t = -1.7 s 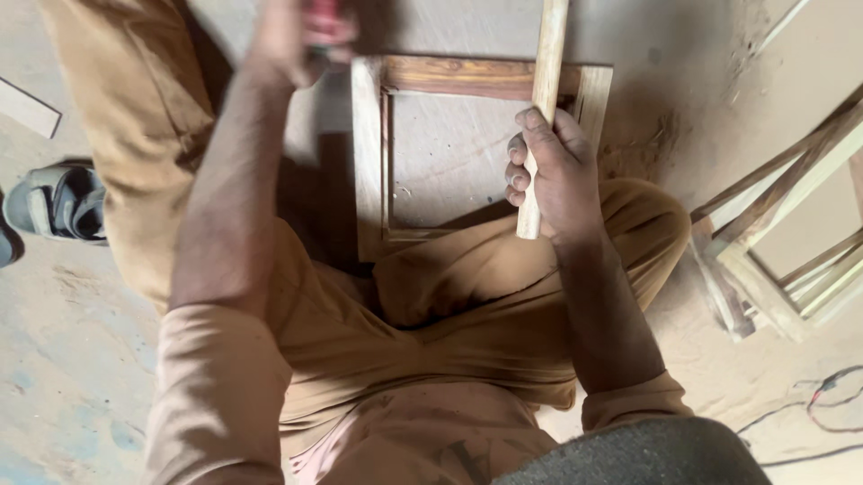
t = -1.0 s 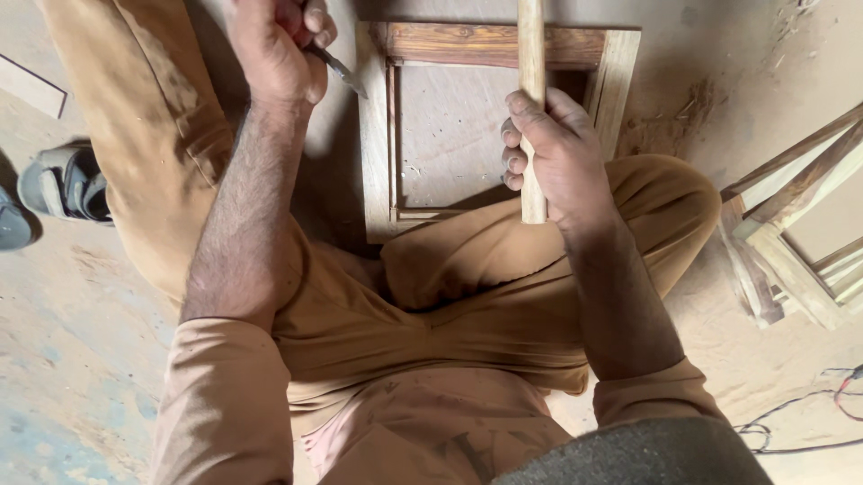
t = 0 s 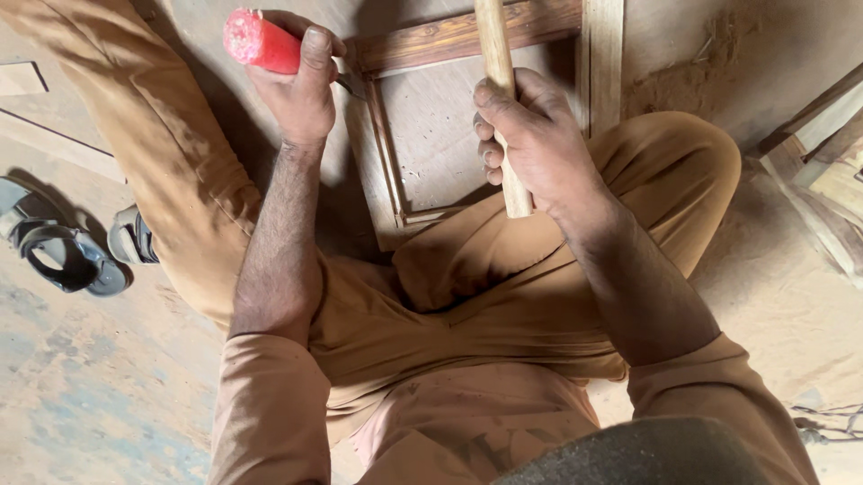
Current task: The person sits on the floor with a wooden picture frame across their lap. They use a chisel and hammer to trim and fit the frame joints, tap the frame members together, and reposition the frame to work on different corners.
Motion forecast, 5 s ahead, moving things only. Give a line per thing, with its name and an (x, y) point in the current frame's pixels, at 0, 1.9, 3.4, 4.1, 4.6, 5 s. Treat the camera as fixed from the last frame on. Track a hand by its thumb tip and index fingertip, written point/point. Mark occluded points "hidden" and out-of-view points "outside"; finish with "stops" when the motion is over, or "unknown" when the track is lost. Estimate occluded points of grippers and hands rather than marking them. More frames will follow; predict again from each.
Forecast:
red-handled chisel: (305, 62) hidden (360, 37) (261, 71) (418, 177) (409, 165)
wooden-handled hammer: (496, 57) (505, 38) (398, 75) (493, 40) (469, 101) (469, 101)
right hand: (480, 88)/(484, 107) (546, 67)/(544, 55) (502, 128)/(512, 100) (505, 66)/(522, 41) (431, 197)/(437, 170) (409, 198)/(418, 154)

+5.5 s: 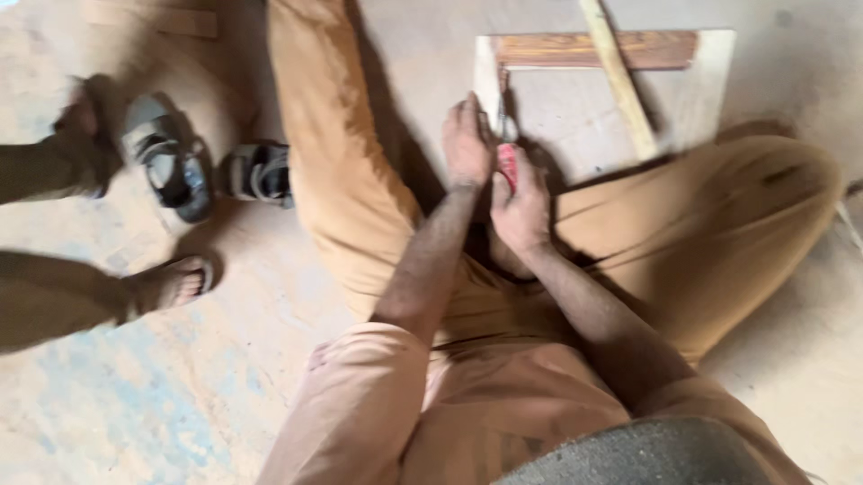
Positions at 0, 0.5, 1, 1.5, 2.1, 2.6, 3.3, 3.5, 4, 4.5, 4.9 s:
red-handled chisel: (507, 148) (525, 123) (545, 114) (545, 137) (581, 83) (576, 99) (558, 99) (555, 107) (579, 77) (586, 100) (613, 62)
left hand: (484, 114)/(472, 88) (480, 119)/(470, 95) (470, 125)/(460, 103) (472, 124)/(463, 100) (496, 110)/(482, 67) (498, 120)/(474, 79) (487, 125)/(495, 90) (508, 151)/(502, 101) (521, 142)/(512, 89) (598, 112)/(604, 53) (623, 71)/(633, 30)
right hand: (498, 177)/(513, 147) (523, 139)/(522, 131) (547, 134)/(545, 116) (551, 157)/(544, 136) (585, 109)/(587, 68) (592, 135)/(597, 90) (571, 134)/(584, 103) (576, 139)/(581, 109) (592, 110)/(598, 75) (618, 110)/(610, 84) (644, 82)/(652, 42)

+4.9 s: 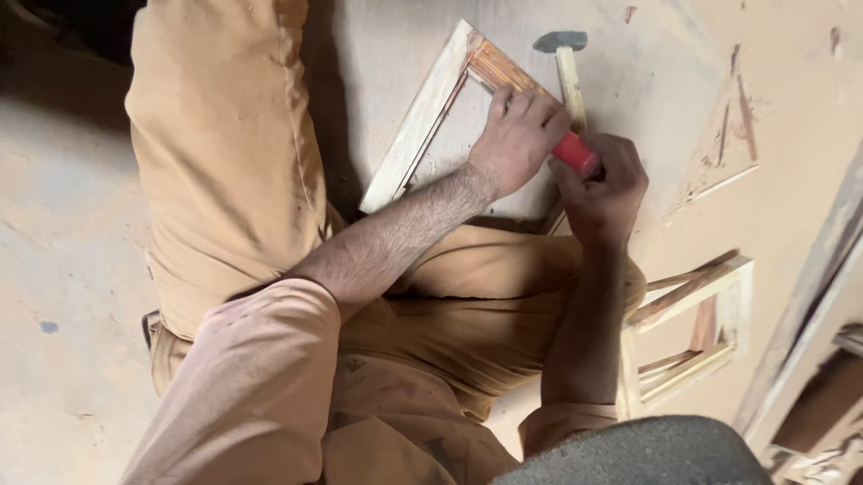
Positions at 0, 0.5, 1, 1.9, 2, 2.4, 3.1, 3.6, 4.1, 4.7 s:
red-handled chisel: (545, 129) (484, 22) (551, 130) (525, 120) (527, 120) (525, 122) (527, 117) (526, 110) (523, 110) (517, 107)
wooden-handled hammer: (572, 94) (575, 110) (707, 183) (571, 259) (556, 255) (551, 249) (559, 236) (589, 254) (565, 210) (567, 223)
left hand: (543, 139)/(567, 112) outside/(496, 14) (545, 137)/(560, 125) (535, 136)/(545, 129) (534, 131)/(547, 124) (532, 133)/(538, 126) (527, 124)/(545, 115) (529, 117)/(543, 104) (524, 112)/(539, 95) (519, 110)/(531, 96)
right hand: (561, 164)/(584, 138) (542, 172)/(560, 150) (631, 229)/(638, 206) (527, 292)/(526, 275) (517, 288)/(514, 276) (529, 261)/(517, 250) (534, 250)/(526, 248) (553, 252)/(545, 246) (539, 237)/(530, 226) (564, 248)/(550, 246)

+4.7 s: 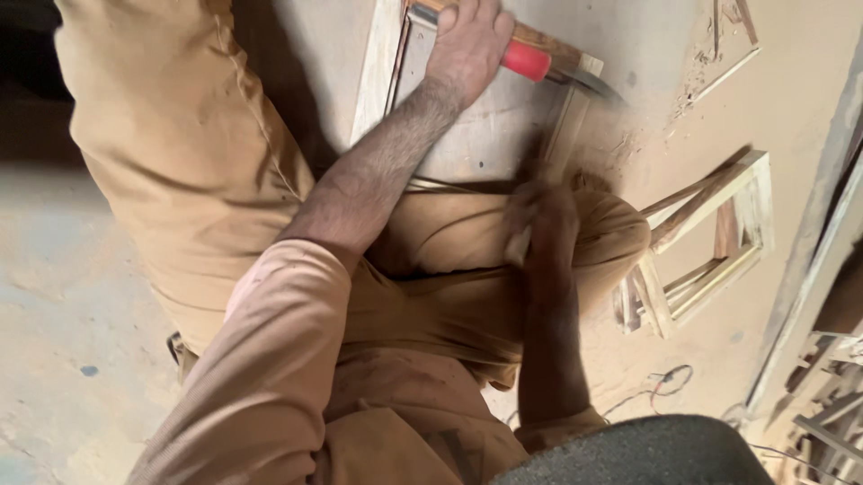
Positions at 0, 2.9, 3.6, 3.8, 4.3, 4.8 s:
red-handled chisel: (483, 43) hidden (509, 73) (504, 51) (507, 26) (508, 26)
wooden-handled hammer: (558, 155) (538, 150) (562, 149) (562, 148) (576, 137) (576, 137)
right hand: (560, 181)/(546, 183) (534, 175)/(520, 161) (566, 173)/(549, 154) (569, 167)/(549, 149) (580, 159)/(559, 148) (579, 160)/(558, 146)

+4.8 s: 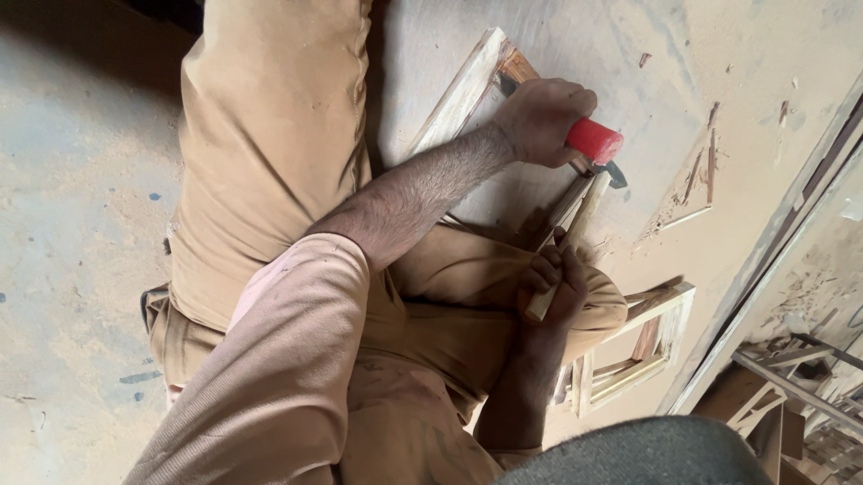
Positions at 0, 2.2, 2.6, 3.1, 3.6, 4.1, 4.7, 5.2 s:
red-handled chisel: (558, 121) hidden (515, 57) (514, 71) (492, 51) (434, 13) (475, 192) (438, 163)
wooden-handled hammer: (577, 229) (576, 215) (572, 211) (714, 299) (636, 193) (583, 182) (593, 180) (593, 180)
right hand: (573, 249)/(560, 231) (551, 252)/(557, 227) (549, 255)/(554, 229) (659, 307)/(682, 289) (601, 234)/(609, 220) (567, 204)/(571, 199) (464, 211)/(490, 183) (396, 207)/(447, 165)

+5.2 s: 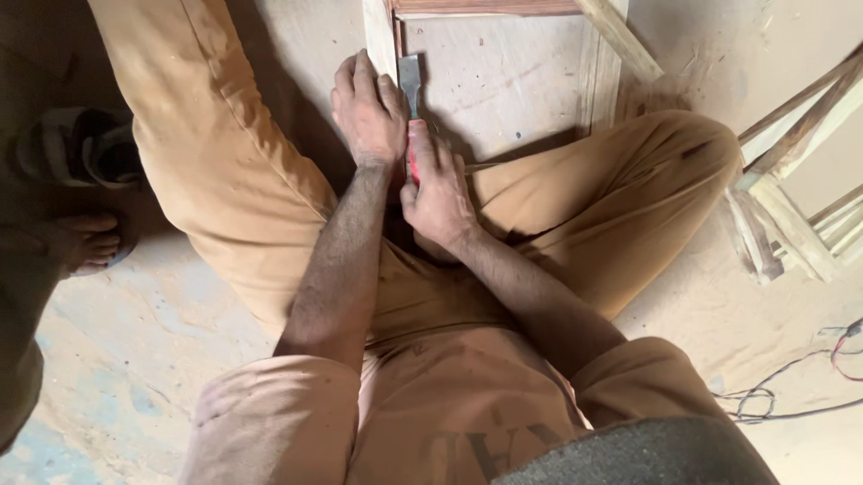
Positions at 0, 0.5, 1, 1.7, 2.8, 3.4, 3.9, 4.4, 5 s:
red-handled chisel: (415, 124) (418, 108) (423, 115) (414, 78) (472, 121) (498, 67) (488, 27) (484, 11) (465, 2)
wooden-handled hammer: (601, 16) (601, 16) (601, 16) (601, 16) (601, 16) (601, 16) (601, 16) (601, 16) (576, 49)
left hand: (383, 80)/(361, 53) (385, 76)/(365, 49) (380, 82)/(368, 52) (380, 76)/(366, 49) (492, 125)/(514, 77) (501, 85)/(527, 34) (501, 38)/outside (484, 25)/outside (478, 3)/outside
right hand: (413, 184)/(420, 120) (418, 154)/(424, 108) (423, 137)/(422, 89) (411, 107)/(415, 64) (496, 152)/(484, 121) (534, 90)/(539, 62) (536, 35)/(526, 14) (582, 27)/outside (594, 113)/(607, 108)

